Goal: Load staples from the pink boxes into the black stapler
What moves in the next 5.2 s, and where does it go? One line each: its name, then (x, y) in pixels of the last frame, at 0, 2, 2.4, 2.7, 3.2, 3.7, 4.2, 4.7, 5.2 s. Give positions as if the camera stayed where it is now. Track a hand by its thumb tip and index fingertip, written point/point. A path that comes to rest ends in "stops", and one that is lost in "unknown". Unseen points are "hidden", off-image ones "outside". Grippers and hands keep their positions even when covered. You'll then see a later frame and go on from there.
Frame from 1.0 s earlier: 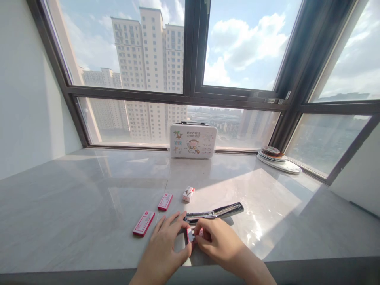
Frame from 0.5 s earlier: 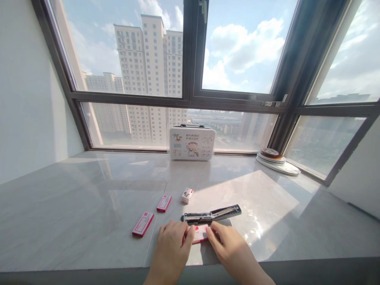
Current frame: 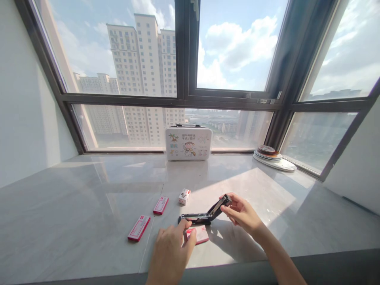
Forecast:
black stapler: (207, 216) (212, 217) (200, 213) (175, 217) (148, 211) stops
pink staple box: (198, 234) hidden hidden hidden hidden hidden (137, 220) stops
small pink staple box: (161, 205) (171, 195) (178, 199) (159, 204) (137, 199) stops
small white staple box: (185, 196) (184, 196) (186, 201) (168, 205) (144, 201) stops
left hand: (190, 230)/(191, 226) (183, 208)/(180, 192) (187, 216)/(191, 200) (168, 221)/(171, 206) (142, 210)/(146, 200) (137, 209)/(141, 195) (191, 223)/(192, 205) stops
right hand: (222, 208)/(221, 203) (206, 203)/(213, 215) (199, 203)/(202, 216) (175, 209)/(172, 215) (151, 205)/(148, 211) (180, 207)/(178, 199) (205, 221)/(203, 204) (204, 223)/(203, 206) unknown

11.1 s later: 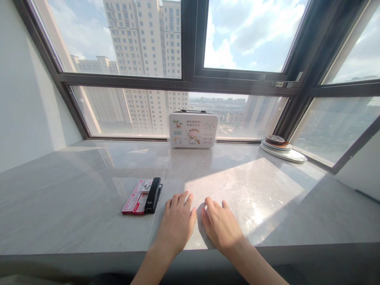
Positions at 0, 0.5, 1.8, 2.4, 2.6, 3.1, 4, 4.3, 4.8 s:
left hand: (193, 209)/(197, 197) (205, 211)/(205, 211) (204, 212)/(205, 210) (205, 214)/(208, 218) (204, 214)/(209, 218) (203, 207)/(207, 210) (196, 209)/(207, 214) (188, 206)/(200, 209) (193, 216)/(206, 218)
right hand: (206, 209)/(205, 208) (199, 246)/(210, 246) (203, 246)/(211, 247) (203, 246)/(211, 246) (203, 246)/(210, 246) (196, 245)/(204, 245) (188, 257)/(195, 235) (186, 260)/(202, 245) (188, 252)/(191, 236)

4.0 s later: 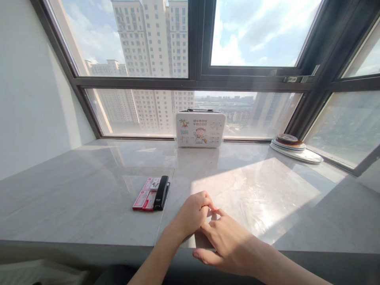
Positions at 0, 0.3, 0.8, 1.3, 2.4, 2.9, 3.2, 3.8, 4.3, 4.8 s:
left hand: (204, 207)/(215, 213) (196, 204)/(208, 208) (201, 214)/(214, 217) (204, 211)/(216, 216) (203, 211)/(213, 216) (204, 214)/(213, 218) (204, 214)/(213, 218) (202, 210)/(212, 215) (190, 207)/(201, 206) (186, 245)/(198, 239)
right hand: (197, 254)/(203, 233) (195, 258)/(210, 244) (197, 250)/(199, 235) (196, 248)/(204, 237) (200, 240)/(199, 236) (201, 238)/(200, 236) (201, 239)/(200, 238) (200, 238)/(199, 236) (202, 223)/(206, 228) (162, 187)/(167, 181)

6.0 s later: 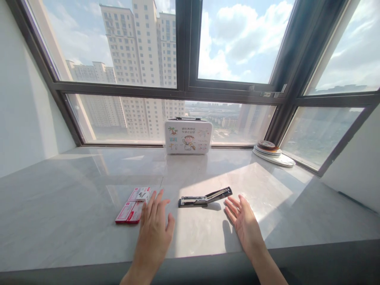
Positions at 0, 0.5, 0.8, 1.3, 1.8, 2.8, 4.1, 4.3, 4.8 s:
black stapler: (205, 199) (205, 199) (205, 199) (205, 199) (205, 199) (207, 205) (192, 205) (193, 205) (200, 206)
pink staple box: (136, 213) (183, 224) (203, 219) (197, 221) (204, 222) (200, 221) stops
left hand: (168, 213)/(170, 199) (179, 231)/(186, 219) (191, 227)/(194, 215) (189, 229)/(195, 212) (189, 221)/(189, 210) (184, 215)/(187, 209) stops
right hand: (241, 196)/(237, 194) (203, 217)/(204, 224) (213, 210)/(218, 220) (204, 217)/(201, 220) (215, 225)/(214, 213) (191, 205)/(190, 207) (196, 206)/(202, 204) (196, 205)/(202, 204) (213, 196)/(212, 199)

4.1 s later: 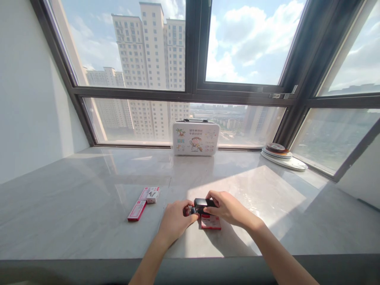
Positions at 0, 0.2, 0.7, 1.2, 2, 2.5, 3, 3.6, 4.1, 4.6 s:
black stapler: (202, 207) (203, 207) (210, 208) (204, 207) (225, 202) (213, 211) stops
pink staple box: (211, 222) (211, 222) (211, 222) (211, 222) (204, 216) (205, 219) (207, 221) stops
pink staple box: (137, 211) (137, 211) (137, 211) (137, 211) (137, 211) (137, 211) (137, 211) (183, 218) (209, 216) (211, 222)
small pink staple box: (145, 193) (145, 193) (145, 193) (145, 193) (145, 193) (145, 193) (145, 193) (145, 193) (145, 193) (144, 209)
left hand: (195, 216)/(196, 211) (195, 216)/(196, 210) (197, 216)/(196, 210) (195, 216)/(196, 211) (198, 224)/(213, 214) (199, 231)/(205, 205) (144, 204)/(132, 195) (184, 228)/(183, 208) (202, 219)/(201, 196) (144, 222)/(143, 215)
right hand: (206, 208)/(212, 206) (207, 207)/(212, 206) (224, 198)/(223, 202) (210, 204)/(214, 204) (224, 198)/(224, 198) (213, 207)/(209, 207) (223, 203)/(219, 202) (214, 210)/(214, 204) stops

